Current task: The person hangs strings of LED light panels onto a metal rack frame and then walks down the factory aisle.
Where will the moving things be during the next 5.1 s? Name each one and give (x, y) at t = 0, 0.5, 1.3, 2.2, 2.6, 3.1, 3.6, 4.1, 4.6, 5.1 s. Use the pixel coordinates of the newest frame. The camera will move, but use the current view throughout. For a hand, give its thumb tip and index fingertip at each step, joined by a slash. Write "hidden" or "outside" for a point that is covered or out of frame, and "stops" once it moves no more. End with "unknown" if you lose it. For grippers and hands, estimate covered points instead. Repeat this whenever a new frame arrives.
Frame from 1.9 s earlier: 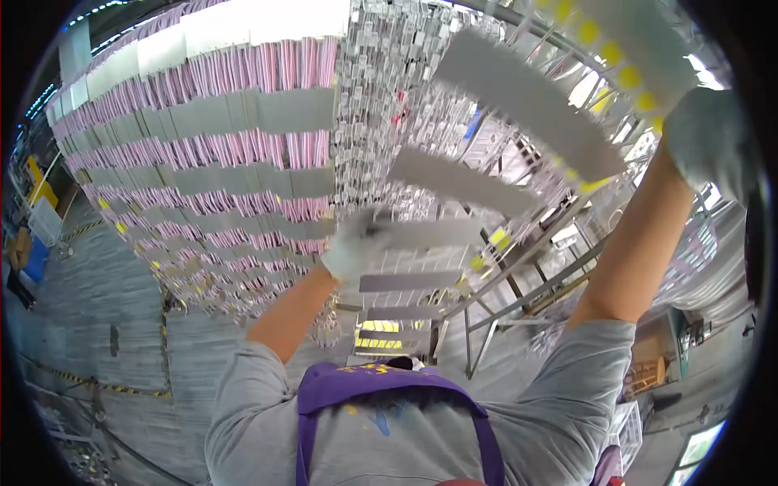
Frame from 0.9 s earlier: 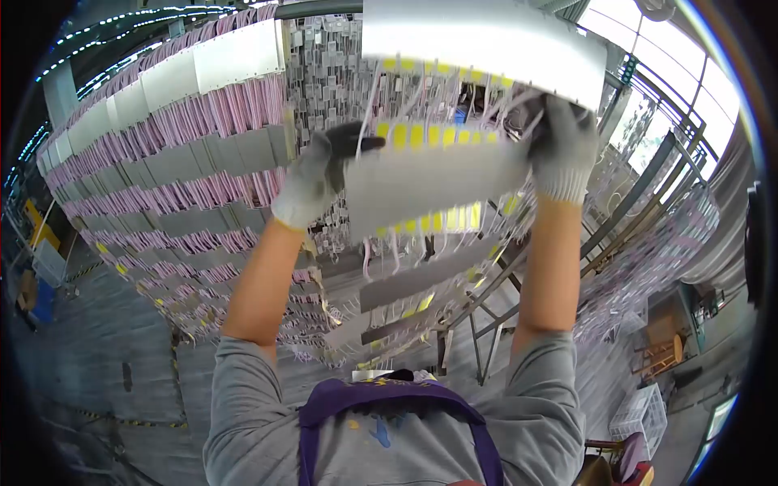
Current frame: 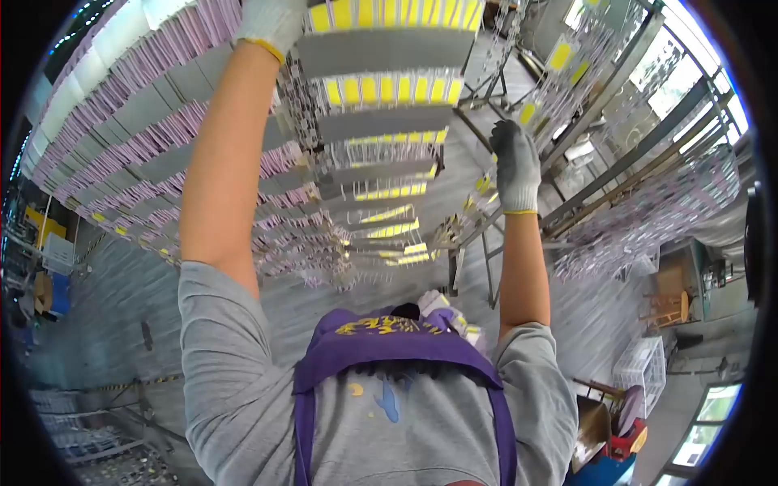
string of LED panels: (387, 122) (383, 174) (399, 227) (399, 227) (399, 227) (399, 227) (399, 227) (399, 227) (399, 227) hidden
string of LED panels: hidden hidden (445, 358) (471, 371) (442, 378) (389, 338) (375, 320) (392, 278) (369, 179) (362, 103)
left hand: outside (362, 188)/(343, 166) (351, 341)/(347, 332) (411, 371)/(405, 371) (428, 368)/(431, 360) (368, 326)/(375, 312) (352, 303)/(360, 303) (341, 279)/(337, 284) (368, 308)/(366, 283) (298, 99)/(305, 71)
right hand: (520, 134)/(507, 124) (447, 336)/(451, 339) (439, 364)/(440, 365) (466, 383)/(466, 381) (449, 385)/(450, 375) (426, 324)/(431, 323) (410, 298)/(407, 296) (452, 265)/(458, 245) outside unknown

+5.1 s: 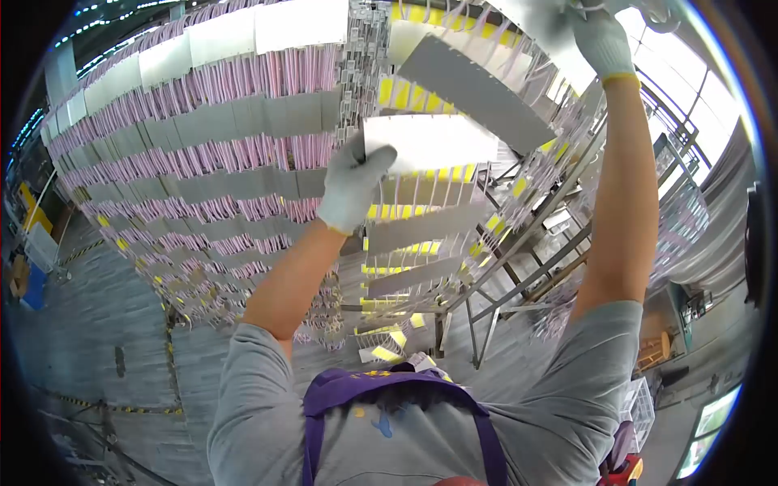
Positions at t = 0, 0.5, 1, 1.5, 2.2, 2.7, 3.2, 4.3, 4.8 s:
string of LED panels: (432, 170) (425, 183) (429, 185) (444, 185) (441, 174) (407, 226) hidden (391, 330) (382, 293)
string of LED panels: hidden hidden hidden hidden hidden hidden hidden (420, 413) (454, 428)
left hand: (394, 158)/(395, 138) (409, 26)/(410, 17) (377, 187)/(397, 179) (420, 228)/(425, 202) (403, 126)/(399, 117) (376, 182)/(369, 167) unknown
right hand: (590, 14)/(604, 7) (479, 208)/(474, 191) (590, 12)/(596, 2) (548, 50)/(560, 55) (515, 53)/(544, 53) (508, 114)/(512, 105) unknown

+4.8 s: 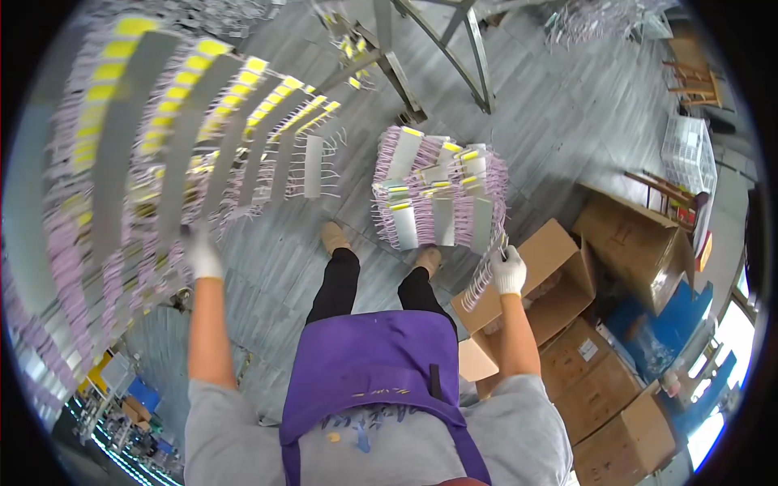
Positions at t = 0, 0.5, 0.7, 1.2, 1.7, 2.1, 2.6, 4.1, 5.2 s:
string of LED panels: (188, 170) (87, 162) (87, 162) (87, 162) (87, 162) (87, 162) (87, 162) hidden hidden
string of LED panels: (484, 273) (384, 375) (363, 395) (231, 406) (189, 375) (131, 431) (91, 455) hidden hidden
left hand: (217, 231)/(198, 223) (390, 344)/(402, 331) (303, 384)/(301, 351) (202, 394)/(204, 379) (175, 307)/(195, 289) (116, 262)/(121, 234) (110, 260)/(118, 218) unknown
right hand: (498, 251)/(501, 255) (374, 461)/(372, 457) (411, 383)/(427, 335) (204, 387)/(209, 359) (137, 474)/(134, 438) unknown

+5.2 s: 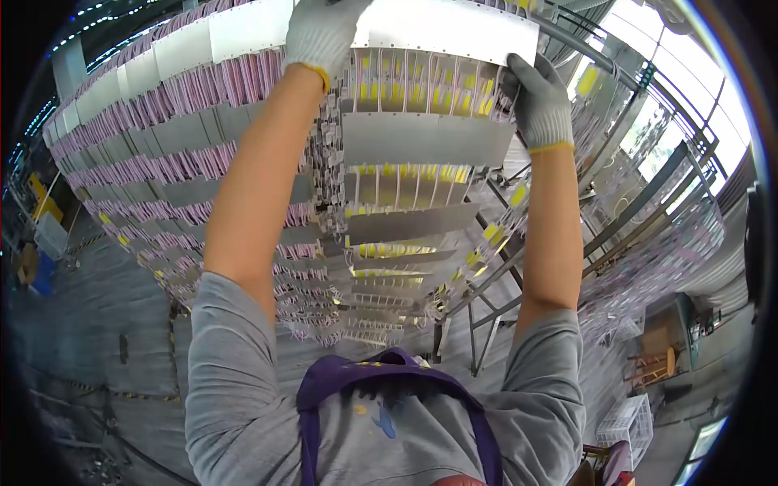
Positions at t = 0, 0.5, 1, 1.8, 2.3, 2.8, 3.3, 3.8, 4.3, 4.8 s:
string of LED panels: (416, 176) hidden hidden (359, 231) (357, 222) (389, 213) (402, 210) (404, 221) (417, 206) (402, 180)

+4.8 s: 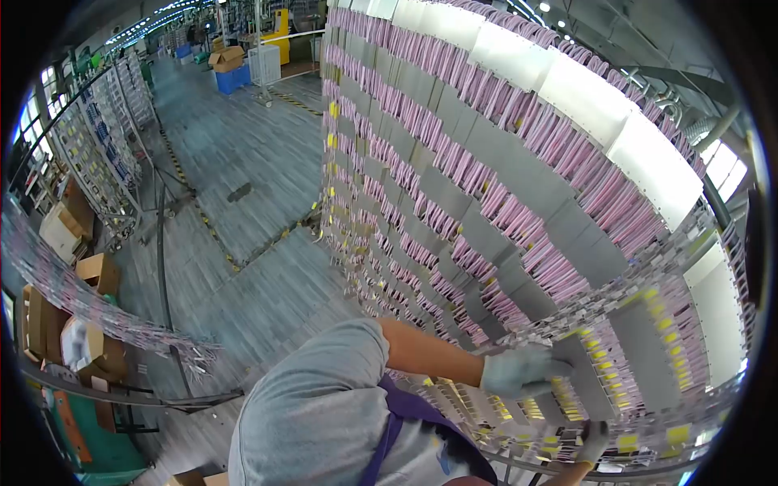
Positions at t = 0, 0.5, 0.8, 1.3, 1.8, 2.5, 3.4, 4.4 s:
string of LED panels: (596, 371) (611, 385) (608, 392) (606, 404) (607, 408) (652, 384) (665, 385) (666, 384)
left hand: (551, 382)/(571, 362) (705, 279)/(695, 234) (699, 308)/(694, 269) (734, 228)/(749, 211) (667, 360)/(665, 332) (657, 367)/(660, 363) (747, 270)/(742, 248) (696, 333)/(700, 325)

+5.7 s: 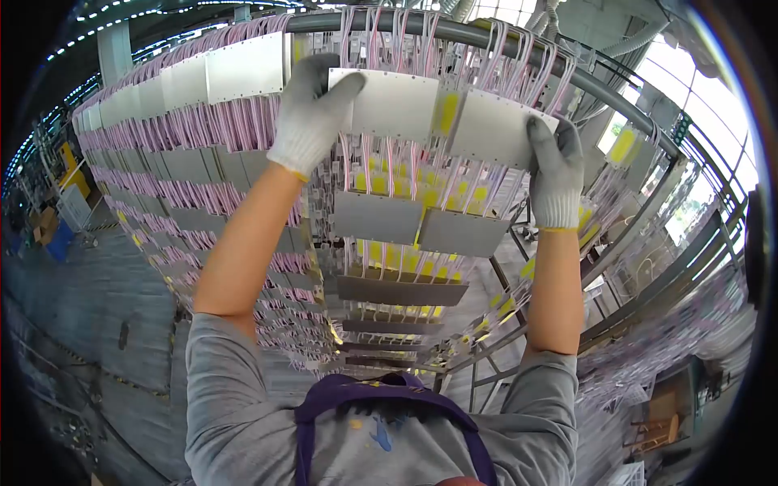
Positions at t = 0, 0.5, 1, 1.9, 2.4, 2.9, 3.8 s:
string of LED panels: (419, 221) (429, 204) (420, 212) (404, 257) (410, 270) (412, 271) (423, 209)
left hand: (359, 79)/(332, 62) (345, 86)/(349, 77) (365, 148)/(345, 124) (375, 175)/(374, 158) (455, 188)/(449, 162) (474, 216)/(447, 187) (457, 198)/(444, 171)
right hand: (540, 119)/(540, 115) (566, 140)/(555, 128) (526, 171)/(526, 163) (503, 159)/(495, 155) (501, 182)/(496, 172) (516, 160)/(453, 175) (490, 169)/(491, 162)

